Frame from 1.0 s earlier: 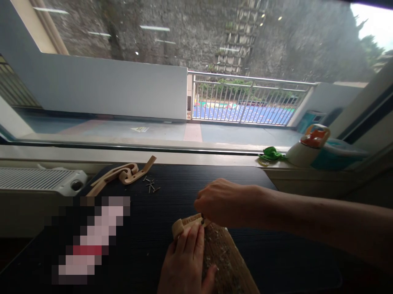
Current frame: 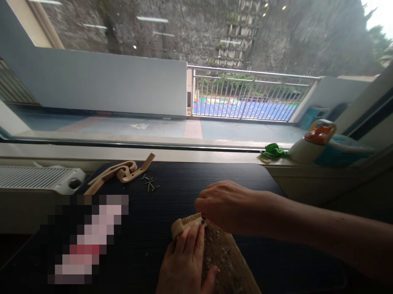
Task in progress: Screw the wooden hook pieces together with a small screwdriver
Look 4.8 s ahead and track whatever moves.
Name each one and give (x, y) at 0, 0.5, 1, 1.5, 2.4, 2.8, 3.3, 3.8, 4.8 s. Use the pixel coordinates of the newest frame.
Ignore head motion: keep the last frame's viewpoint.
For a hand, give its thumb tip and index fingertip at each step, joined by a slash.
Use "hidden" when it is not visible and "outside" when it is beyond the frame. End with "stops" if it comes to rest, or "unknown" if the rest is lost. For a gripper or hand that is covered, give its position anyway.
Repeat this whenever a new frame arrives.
right hand: (208, 214)/(211, 218) (199, 208)/(208, 208) (204, 208)/(208, 212) (219, 214)/(216, 216) (219, 220)/(219, 223) (204, 208)/(207, 207) (219, 218)/(219, 225) (207, 209)/(211, 208) (218, 214)/(214, 211)

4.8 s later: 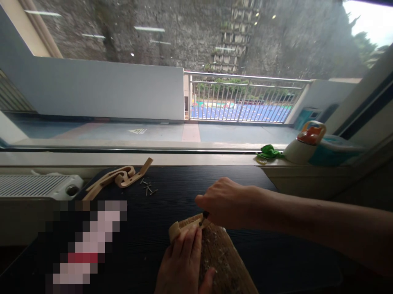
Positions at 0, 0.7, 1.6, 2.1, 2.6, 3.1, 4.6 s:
small dark screwdriver: (205, 215) (200, 217) (199, 218) (199, 216) (200, 222) (201, 222) (192, 180)
curved wooden hook: (181, 229) (181, 229) (181, 229) (181, 228) (181, 229) (182, 228) (179, 187)
left hand: (208, 265)/(203, 231) (207, 264)/(201, 231) (208, 262)/(200, 230) (209, 262)/(202, 230) (207, 263)/(202, 230) (208, 263)/(203, 230) (199, 206)/(196, 187)
right hand: (214, 214)/(210, 212) (208, 214)/(208, 219) (208, 214)/(209, 219) (204, 209)/(203, 212) (195, 208)/(198, 209) (198, 211)/(201, 215) (191, 173)/(193, 176)

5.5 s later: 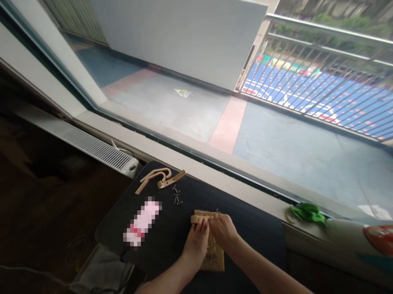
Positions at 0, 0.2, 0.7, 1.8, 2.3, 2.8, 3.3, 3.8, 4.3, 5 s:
right hand: (216, 224)/(212, 228) (215, 222)/(215, 226) (218, 219)/(215, 220) (216, 222)/(218, 226) (215, 222)/(217, 225) (212, 223)/(216, 223) (210, 229)/(212, 222) (214, 220)/(217, 222) (207, 232)/(209, 223) (208, 231)/(209, 222)

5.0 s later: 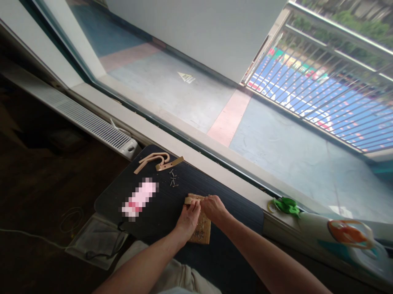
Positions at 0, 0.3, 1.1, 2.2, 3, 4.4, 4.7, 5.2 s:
small dark screwdriver: (200, 201) (206, 201) (203, 201) (206, 207) (199, 209) (202, 209) (205, 212) (199, 208)
curved wooden hook: (192, 201) (192, 200) (192, 199) (193, 203) (187, 208) (188, 208) (190, 207) (186, 206)
worn wooden block: (200, 222) (200, 222) (200, 222) (192, 226) (189, 228) (190, 227) (193, 230) (193, 230)
left hand: (195, 217)/(203, 205) (194, 215)/(203, 204) (195, 214)/(203, 204) (198, 207)/(194, 202) (193, 209)/(191, 204) (193, 210)/(189, 206) (182, 213)/(186, 206) (188, 228)/(195, 211)
right hand: (199, 211)/(200, 204) (206, 203)/(208, 207) (206, 202)/(207, 206) (212, 210)/(208, 212) (206, 212)/(202, 215) (205, 209)/(204, 208) (208, 213)/(206, 211) (203, 210)/(202, 213)

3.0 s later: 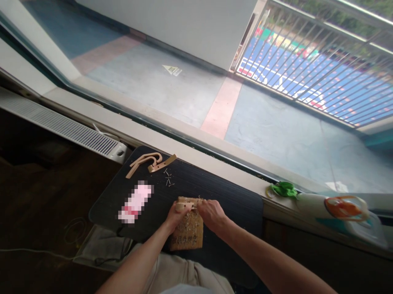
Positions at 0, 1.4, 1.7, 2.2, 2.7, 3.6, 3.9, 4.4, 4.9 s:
left hand: (191, 206)/(189, 202) (191, 208)/(187, 203) (179, 213)/(182, 205) (188, 226)/(193, 208) (186, 227)/(193, 210) (182, 225)/(179, 214) (190, 227)/(195, 214) (188, 228)/(194, 213) (187, 230)/(194, 213)
right hand: (203, 209)/(200, 211) (202, 205)/(202, 204) (206, 209)/(204, 207) (200, 207)/(200, 209) (192, 211)/(193, 204) (196, 212)/(198, 206) (201, 207)/(201, 206) (199, 209)/(201, 210) (194, 214)/(197, 209)

